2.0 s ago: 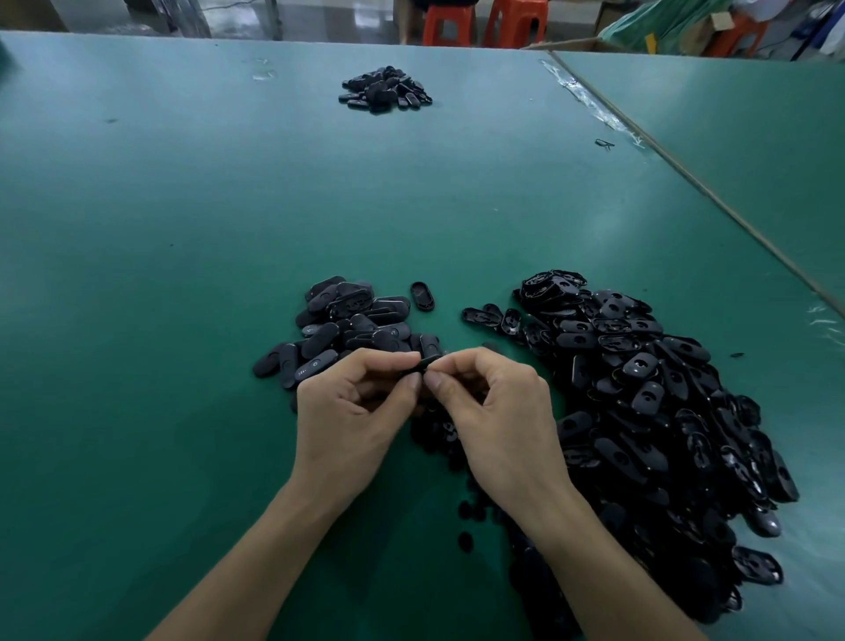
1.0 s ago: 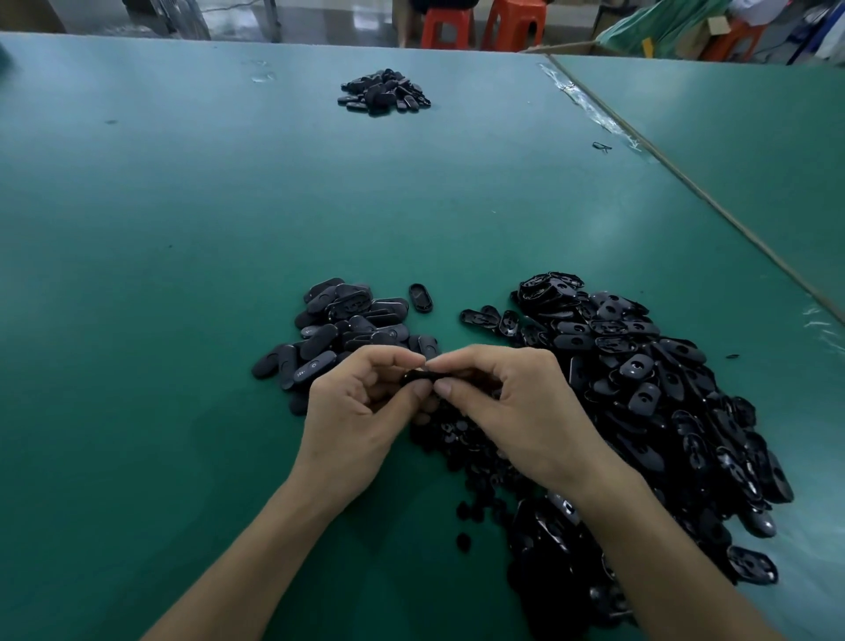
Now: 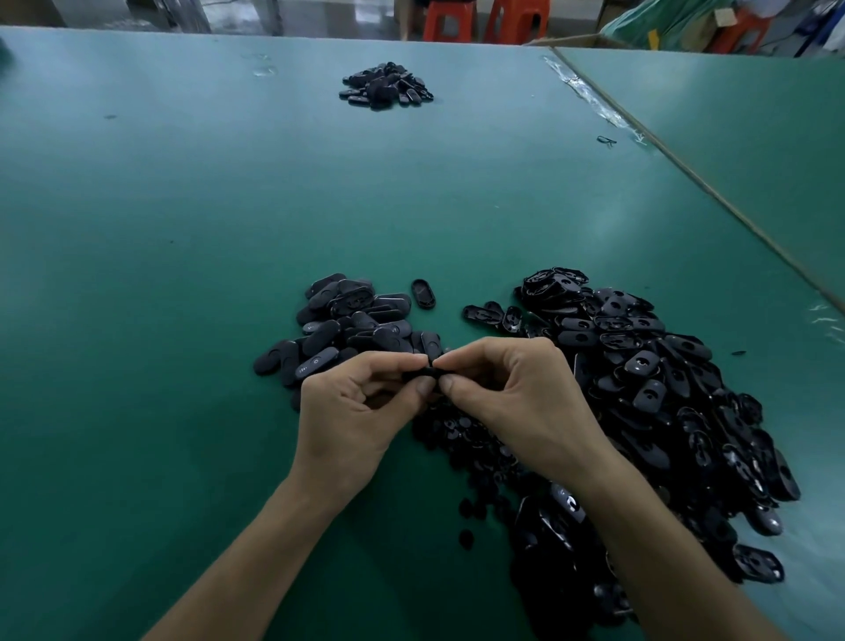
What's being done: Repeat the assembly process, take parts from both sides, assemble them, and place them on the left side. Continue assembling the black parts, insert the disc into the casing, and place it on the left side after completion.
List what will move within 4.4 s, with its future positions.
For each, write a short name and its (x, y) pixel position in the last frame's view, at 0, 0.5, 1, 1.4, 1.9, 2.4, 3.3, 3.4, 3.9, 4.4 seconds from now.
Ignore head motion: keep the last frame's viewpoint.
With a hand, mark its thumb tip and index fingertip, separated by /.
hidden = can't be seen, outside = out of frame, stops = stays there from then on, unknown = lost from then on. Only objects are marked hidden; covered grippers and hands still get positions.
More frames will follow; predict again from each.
black oval plastic casing: (425, 374) (395, 348) (372, 346) (368, 351) hidden hidden hidden hidden hidden hidden
black oval plastic casing: (512, 319) (511, 319) (509, 319) (508, 319) (414, 356) (423, 360) (409, 345) (410, 346) (413, 355) (420, 355)
small black disc: hidden hidden hidden hidden hidden hidden hidden (435, 387) (439, 367) (441, 362)
left hand: (429, 383)/(428, 358) (390, 348)/(389, 330) (363, 347)/(359, 330) (351, 343)/(355, 335) (413, 361)/(413, 341) (408, 365)/(418, 345) (405, 358)/(403, 321) (405, 360)/(404, 331) (405, 362)/(405, 337) (407, 362)/(406, 340)
right hand: (445, 382)/(433, 367) (475, 329)/(466, 294) (496, 324)/(489, 318) (522, 308)/(514, 310) (428, 356)/(423, 343) (436, 359)/(436, 358) (441, 386)/(435, 381) (442, 387)/(434, 381) (447, 361)/(436, 370) (447, 369)/(433, 348)

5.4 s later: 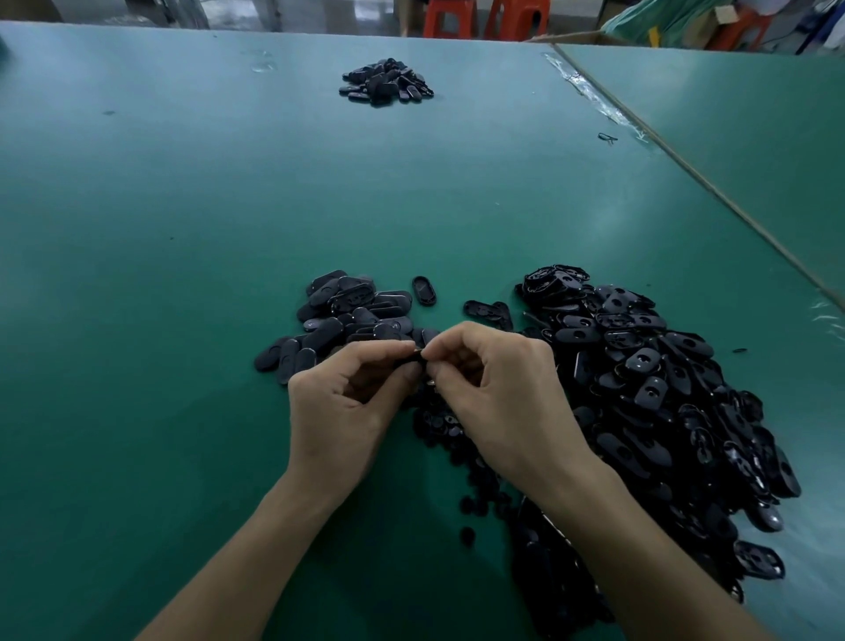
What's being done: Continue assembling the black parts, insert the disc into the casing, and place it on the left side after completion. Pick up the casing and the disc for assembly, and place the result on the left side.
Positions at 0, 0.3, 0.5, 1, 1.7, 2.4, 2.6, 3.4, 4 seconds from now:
black oval plastic casing: (415, 358) (414, 360) (414, 361) (419, 369) (425, 365) (423, 368) (423, 370) (366, 333) hidden
left hand: (418, 369)/(413, 344) (415, 369)/(414, 347) (414, 368)/(415, 349) (429, 373)/(423, 346) (425, 372)/(424, 351) (422, 378)/(422, 353) (425, 381)/(422, 358) (361, 334)/(358, 318) (347, 338)/(345, 328)
right hand: (435, 359)/(421, 356) (430, 362)/(419, 358) (429, 361)/(419, 361) (440, 364)/(431, 365) (436, 369)/(421, 344) (437, 379)/(429, 364) (436, 378)/(428, 369) (512, 330)/(514, 301) (537, 319)/(514, 309)

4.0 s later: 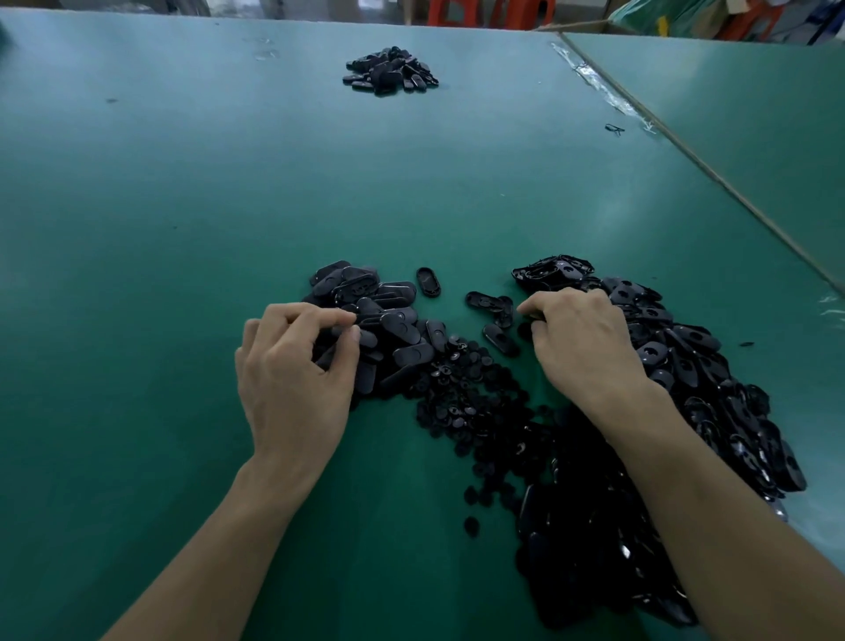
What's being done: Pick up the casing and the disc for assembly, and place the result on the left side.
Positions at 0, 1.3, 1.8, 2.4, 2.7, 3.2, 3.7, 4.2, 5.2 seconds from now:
black oval plastic casing: (528, 328) (424, 342) (421, 340) (389, 336) (390, 347) (404, 344) (404, 337) (419, 342) (418, 342)
left hand: (351, 328)/(349, 318) (401, 333)/(412, 327) (412, 349)/(413, 325) (400, 333)/(395, 298) (406, 340)/(389, 299) (421, 353)/(395, 330) (409, 342)/(418, 313) (422, 352)/(415, 326) (410, 347)/(419, 316)
right hand: (542, 311)/(519, 301) (419, 340)/(411, 314) (433, 336)/(432, 343) (448, 362)/(448, 337) (457, 369)/(450, 361) (466, 338)/(462, 349) (463, 349)/(471, 362) (454, 357)/(449, 359) (456, 351)/(448, 326)

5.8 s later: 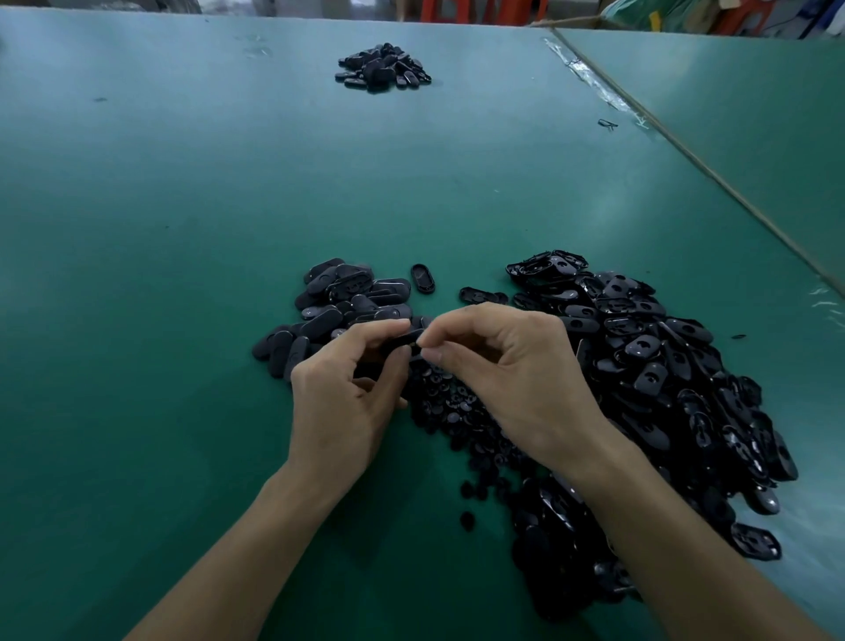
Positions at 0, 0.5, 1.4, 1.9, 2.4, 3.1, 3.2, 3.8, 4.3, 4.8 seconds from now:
right hand: (425, 349)/(418, 342) (428, 350)/(415, 342) (426, 347)/(414, 340) (423, 344)/(414, 338) (419, 345)/(407, 326) (432, 348)/(415, 332) (432, 348)/(417, 336) (431, 351)/(418, 339) (430, 350)/(415, 335) (429, 344)/(413, 327)

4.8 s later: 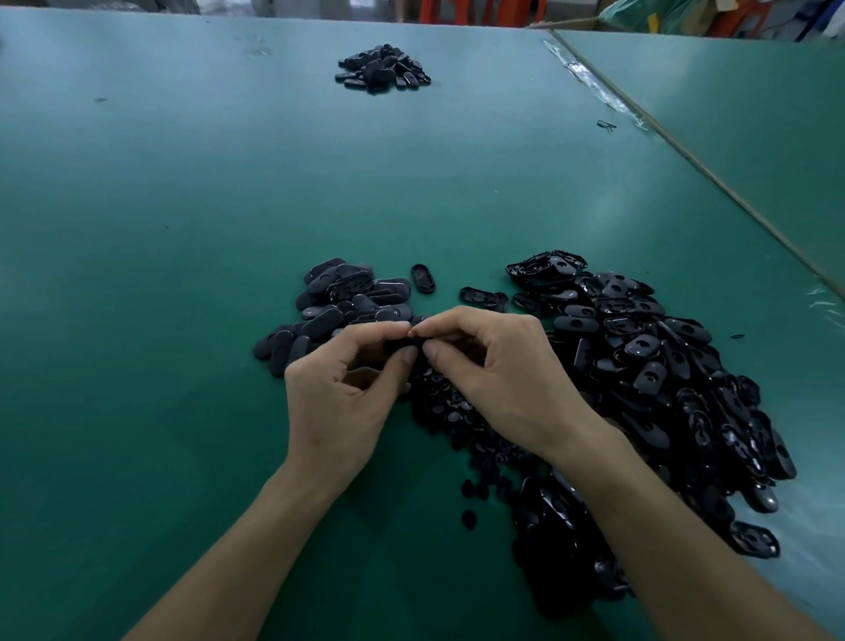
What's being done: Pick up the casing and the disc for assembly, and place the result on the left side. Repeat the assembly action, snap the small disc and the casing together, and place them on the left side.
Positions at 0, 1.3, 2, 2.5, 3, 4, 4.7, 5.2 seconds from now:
black oval plastic casing: hidden (495, 325) (423, 336) (422, 350) (418, 342) (418, 338) (426, 347) (426, 354)
left hand: (413, 347)/(407, 323) (364, 324)/(367, 318) (415, 346)/(412, 318) (404, 336)/(397, 337) (430, 362)/(417, 327) (421, 356)/(408, 324) (407, 352)/(417, 339) (408, 355)/(420, 340)
right hand: (430, 343)/(414, 326) (485, 326)/(490, 314) (424, 342)/(415, 322) (423, 361)/(418, 343) (434, 347)/(434, 339) (434, 368)/(439, 368) (444, 370)/(457, 383) (433, 355)/(427, 359)

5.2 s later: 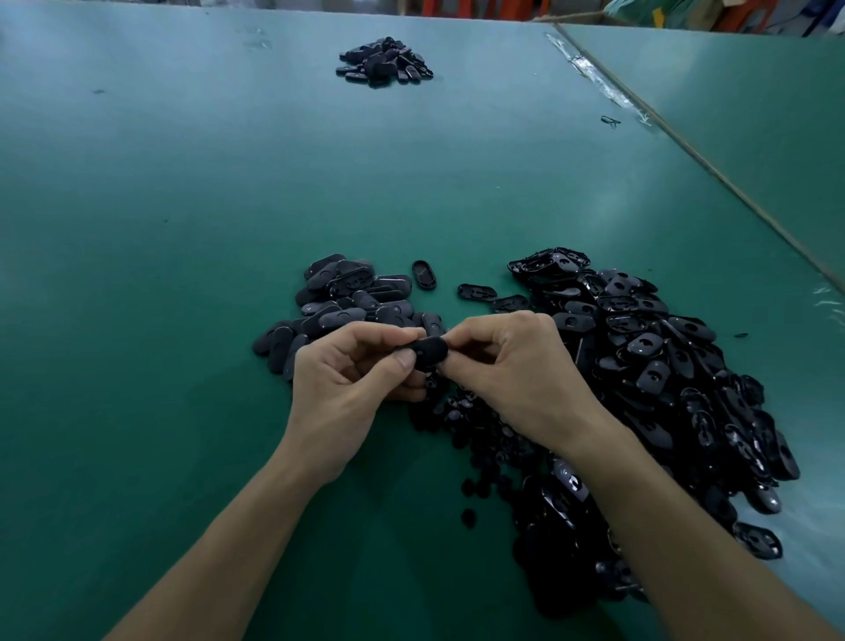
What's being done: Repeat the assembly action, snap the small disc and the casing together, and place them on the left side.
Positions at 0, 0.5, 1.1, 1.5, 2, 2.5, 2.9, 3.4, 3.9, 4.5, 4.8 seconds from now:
black oval plastic casing: (426, 352) (432, 352) (423, 341) (427, 346) (415, 343) (415, 342) (419, 344) (409, 351) (423, 351) stops
small black disc: hidden hidden (453, 344) (451, 340) (422, 344) (422, 343) hidden hidden hidden hidden hidden
left hand: (409, 353)/(421, 337) (417, 360)/(420, 345) (409, 346)/(417, 326) (416, 354)/(421, 335) (418, 353)/(418, 335) (417, 354)/(421, 335) (418, 356)/(422, 336) (417, 357)/(406, 351) (417, 359)/(420, 345) (420, 359)/(427, 339) (428, 362)/(426, 345)
right hand: (434, 353)/(428, 357) (437, 348)/(431, 346) (467, 336)/(475, 347) (457, 323)/(463, 337) (423, 343)/(422, 346) (422, 343)/(423, 350) (426, 343)/(429, 345) (417, 357)/(409, 355) (438, 354)/(427, 339) stops

